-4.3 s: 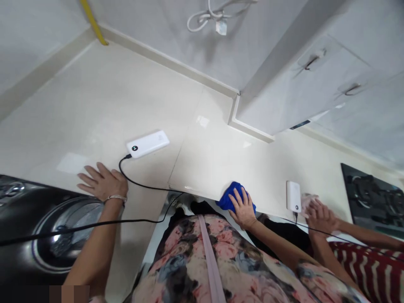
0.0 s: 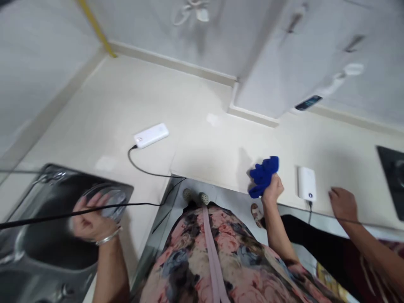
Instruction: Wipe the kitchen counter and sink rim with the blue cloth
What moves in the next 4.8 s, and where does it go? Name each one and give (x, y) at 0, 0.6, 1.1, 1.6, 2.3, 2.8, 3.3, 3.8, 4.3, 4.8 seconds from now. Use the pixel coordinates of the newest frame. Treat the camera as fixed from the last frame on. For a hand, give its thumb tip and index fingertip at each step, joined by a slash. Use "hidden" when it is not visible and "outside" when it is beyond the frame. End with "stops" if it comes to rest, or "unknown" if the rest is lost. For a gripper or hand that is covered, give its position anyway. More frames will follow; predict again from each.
blue cloth: (263, 177) (190, 213) outside (128, 262) (135, 228) (146, 195) (143, 204) (117, 180) (90, 169) (67, 146)
left hand: (90, 204)/(89, 196) outside unknown
right hand: (273, 175)/(266, 177) (200, 212)/(188, 207) outside (202, 159)/(199, 157) stops

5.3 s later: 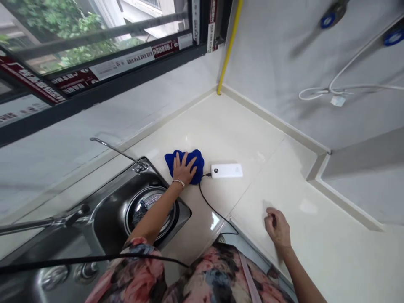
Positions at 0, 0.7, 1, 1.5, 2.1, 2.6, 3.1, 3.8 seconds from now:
blue cloth: (186, 166) (193, 140) (185, 134) (148, 148) (152, 143) (178, 135) (150, 148) (161, 161)
left hand: (194, 166)/(194, 157) (201, 139)/(200, 133) (190, 134)/(190, 128) (154, 144)/(148, 141) (159, 137)/(155, 135) (185, 135)/(184, 128) (157, 143)/(152, 138) (168, 159)/(164, 154)

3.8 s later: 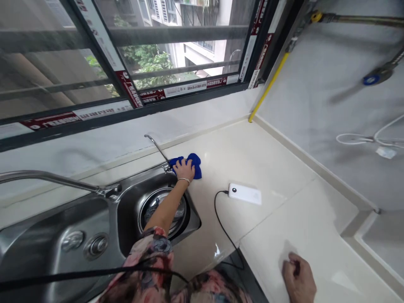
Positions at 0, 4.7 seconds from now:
blue cloth: (187, 166) (145, 175)
left hand: (193, 166)/(191, 161) (157, 171)/(155, 168)

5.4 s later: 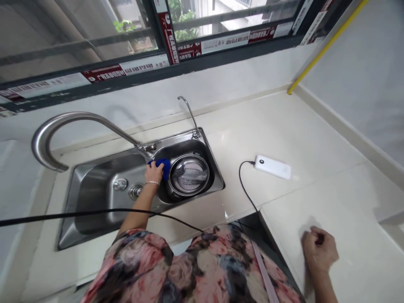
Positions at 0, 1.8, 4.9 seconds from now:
blue cloth: (160, 169) (155, 176) (155, 185)
left hand: (162, 171)/(164, 168) (158, 172)/(151, 167) (154, 175)/(142, 170)

